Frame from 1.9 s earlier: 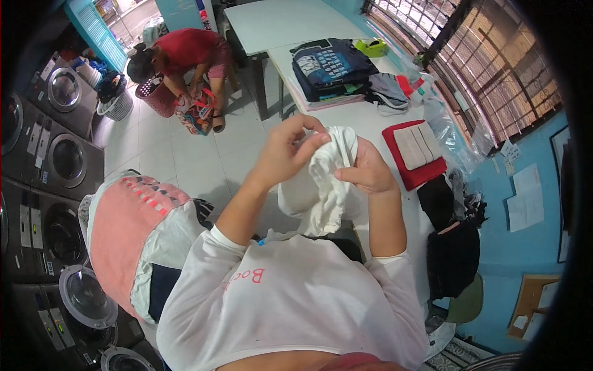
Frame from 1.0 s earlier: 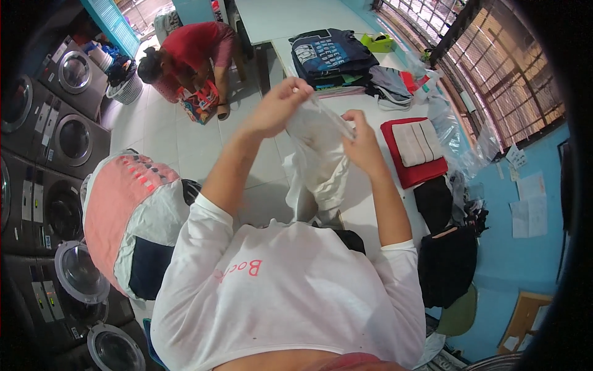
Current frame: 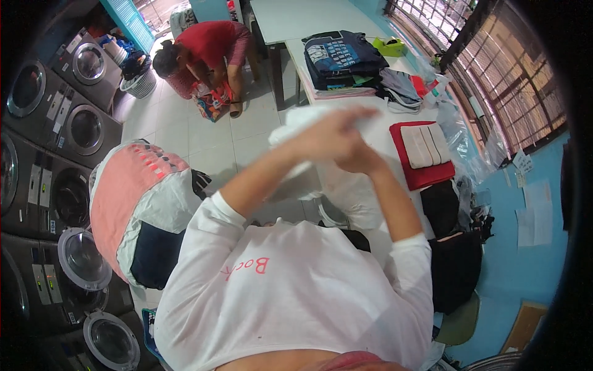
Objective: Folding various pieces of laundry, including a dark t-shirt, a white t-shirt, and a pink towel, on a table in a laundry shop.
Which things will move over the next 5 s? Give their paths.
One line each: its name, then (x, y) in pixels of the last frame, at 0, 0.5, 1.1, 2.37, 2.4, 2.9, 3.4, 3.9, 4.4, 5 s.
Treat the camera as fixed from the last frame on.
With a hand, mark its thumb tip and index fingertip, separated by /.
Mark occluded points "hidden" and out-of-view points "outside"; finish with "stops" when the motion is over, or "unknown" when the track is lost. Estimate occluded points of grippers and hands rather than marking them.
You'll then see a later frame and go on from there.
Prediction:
white t-shirt: (338, 181) (378, 220) (347, 140) (330, 86) (322, 93) (194, 124) (271, 159) (314, 173) (375, 153) (255, 209)
left hand: (353, 140)/(375, 116) (379, 360)/(393, 369) (243, 101)/(248, 85) (162, 86)/(156, 84) (157, 84)/(151, 81) (151, 83)/(153, 72) (335, 185)/(343, 156) (291, 192)/(297, 171) (290, 218)/(289, 211) (267, 207)/(265, 198)
right hand: (335, 153)/(326, 145) (380, 153)/(377, 135) (416, 181)/(421, 159) (522, 88)/(518, 80) (513, 90)/(507, 82) (371, 146)/(375, 134) (272, 158)/(262, 149) (378, 178)/(359, 166) (484, 121)/(476, 108) (435, 299)/(439, 271)

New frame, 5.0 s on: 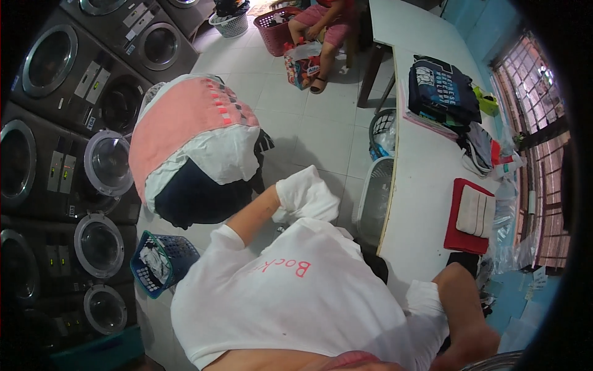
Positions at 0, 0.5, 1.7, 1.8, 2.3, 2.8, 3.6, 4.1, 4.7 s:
white t-shirt: (308, 197) (323, 177) (325, 155) (318, 159) (292, 146) (344, 146) (336, 149) (323, 128) (336, 186)
left hand: (321, 201)/(322, 190) (334, 166)/(337, 161) (288, 162)/(308, 131) (290, 146)/(307, 124) (312, 163)/(327, 150) (271, 170)/(273, 164) (262, 148)/(260, 138) (228, 119)/(232, 105) (238, 126)/(250, 125)
right hand: (433, 366)/(453, 348) outside (396, 133)/(386, 116) (384, 152)/(381, 126) (313, 154)/(315, 133) (415, 85)/(419, 73) (456, 117)/(458, 107) (478, 114)/(485, 109) (431, 312)/(441, 293)

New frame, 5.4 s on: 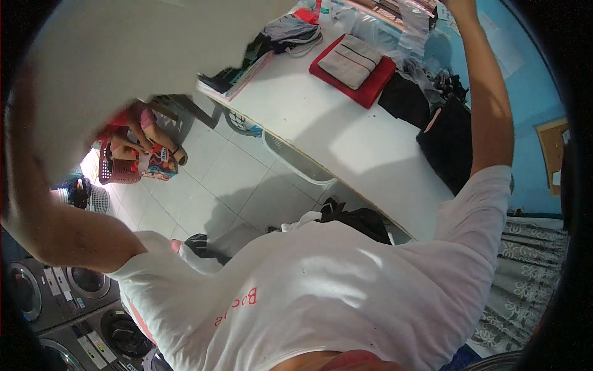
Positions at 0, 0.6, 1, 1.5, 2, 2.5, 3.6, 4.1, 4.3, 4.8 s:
white t-shirt: (139, 51) (350, 119) (342, 124) (335, 122) (335, 126) (335, 125) (332, 126) (336, 131) (336, 130) (341, 139)
left hand: (78, 100)/(80, 50) (390, 191)/(388, 187) (310, 141)/(307, 129) (293, 103)/(290, 91) (250, 130)/(257, 122) (243, 114)/(246, 112) (251, 105)/(246, 100) (248, 101)/(246, 94) (265, 99)/(265, 88) (370, 148)/(373, 147)
right hand: outside (433, 115)/(433, 117) (385, 151)/(386, 140) (369, 160)/(379, 147) (378, 218)/(377, 201) (378, 217)/(378, 212) (386, 196)/(392, 205) (387, 215)/(390, 219) (381, 214)/(386, 219) (375, 214)/(381, 217)

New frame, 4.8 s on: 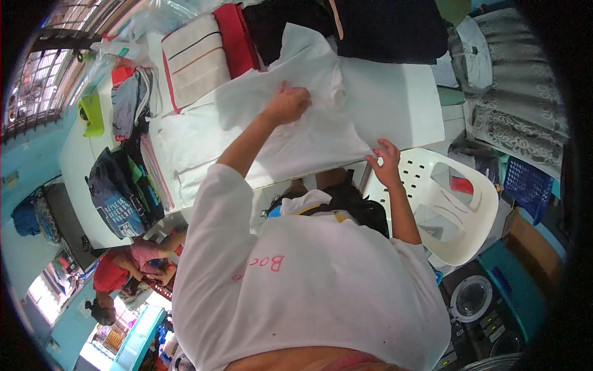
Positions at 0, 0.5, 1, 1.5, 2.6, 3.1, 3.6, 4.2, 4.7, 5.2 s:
white t-shirt: (273, 130) (259, 122) (250, 131) (248, 131) (253, 149) (254, 147) (251, 151) (255, 147) (251, 148) (235, 139)
left hand: (305, 108)/(307, 102) (308, 108)/(307, 90) (328, 174)/(328, 145) (187, 129)/(184, 119) (182, 188)/(182, 181) (188, 171)/(182, 171) (169, 153)/(168, 152) (183, 156)/(183, 161) (169, 154)/(173, 156) (136, 134)/(138, 134)
right hand: (369, 157)/(375, 153) (362, 146)/(369, 142) (337, 127)/(342, 118) (344, 76)/(344, 63) (367, 148)/(370, 143) (367, 143)/(369, 141) (372, 94)/(371, 92) (356, 141)/(360, 126) (363, 133)/(370, 118) (356, 56)/(365, 53)

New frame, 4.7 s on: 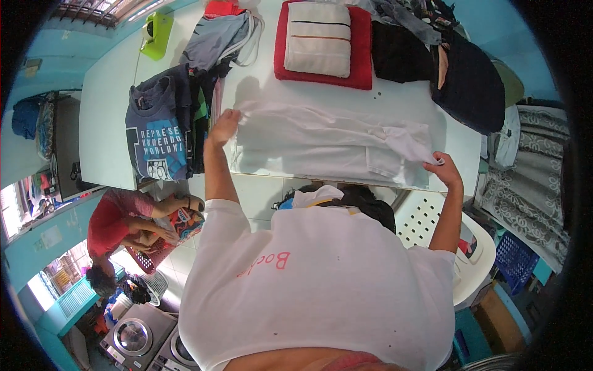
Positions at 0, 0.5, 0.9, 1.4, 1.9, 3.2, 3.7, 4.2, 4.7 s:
white t-shirt: (332, 141) (341, 131) (336, 148) (336, 155) (337, 149) (363, 139) (350, 144) (351, 140) (335, 141)
left hand: (238, 110)/(238, 114) (216, 72)/(217, 73) (227, 141)/(224, 138) (225, 147)/(221, 143) (382, 166)/(392, 154) (390, 167)/(397, 147) (391, 168)/(397, 147) (389, 167)/(397, 147) (247, 131)/(226, 121)
right hand: (425, 167)/(431, 157) (448, 107)/(456, 109) (421, 187)/(432, 184) (418, 198)/(430, 195) (425, 193)/(427, 191) (418, 133)/(410, 134) (427, 138)/(432, 139) (404, 152)/(412, 136) (386, 165)/(404, 137)

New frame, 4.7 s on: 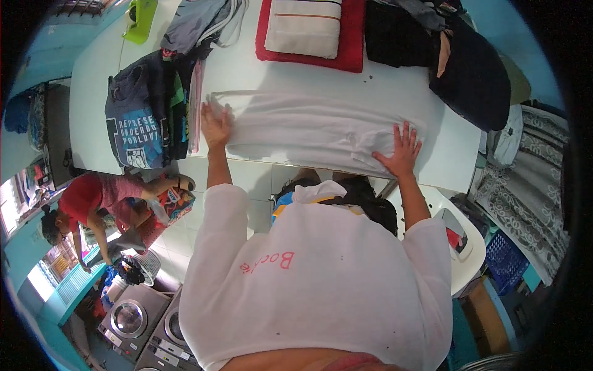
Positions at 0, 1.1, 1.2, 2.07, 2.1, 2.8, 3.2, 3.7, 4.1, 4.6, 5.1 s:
white t-shirt: (313, 130) (374, 139) (374, 139) (394, 153) (399, 156) (120, 119) (136, 116) (135, 111) stops
pink towel with checkered trim: hidden hidden hidden (253, 329) (253, 329) (253, 329) (253, 329) (253, 329) (253, 329) (265, 334) (263, 324)
left hand: (229, 114)/(208, 103) (343, 161)/(350, 147) (345, 153)/(350, 137) (382, 175)/(390, 164) (379, 185)/(388, 176) (152, 166)/(144, 156) (160, 169)/(155, 161) outside outside (289, 338)/(288, 341) outside
right hand: (375, 153)/(397, 124) (411, 150)/(419, 142) (413, 151)/(420, 142) (408, 143)/(384, 153) (403, 140)/(378, 149) (140, 44)/(126, 52) (152, 60)/(156, 50) (221, 142)/(222, 138) (235, 238)/(233, 232) (256, 312)/(253, 312) (285, 352)/(276, 344)

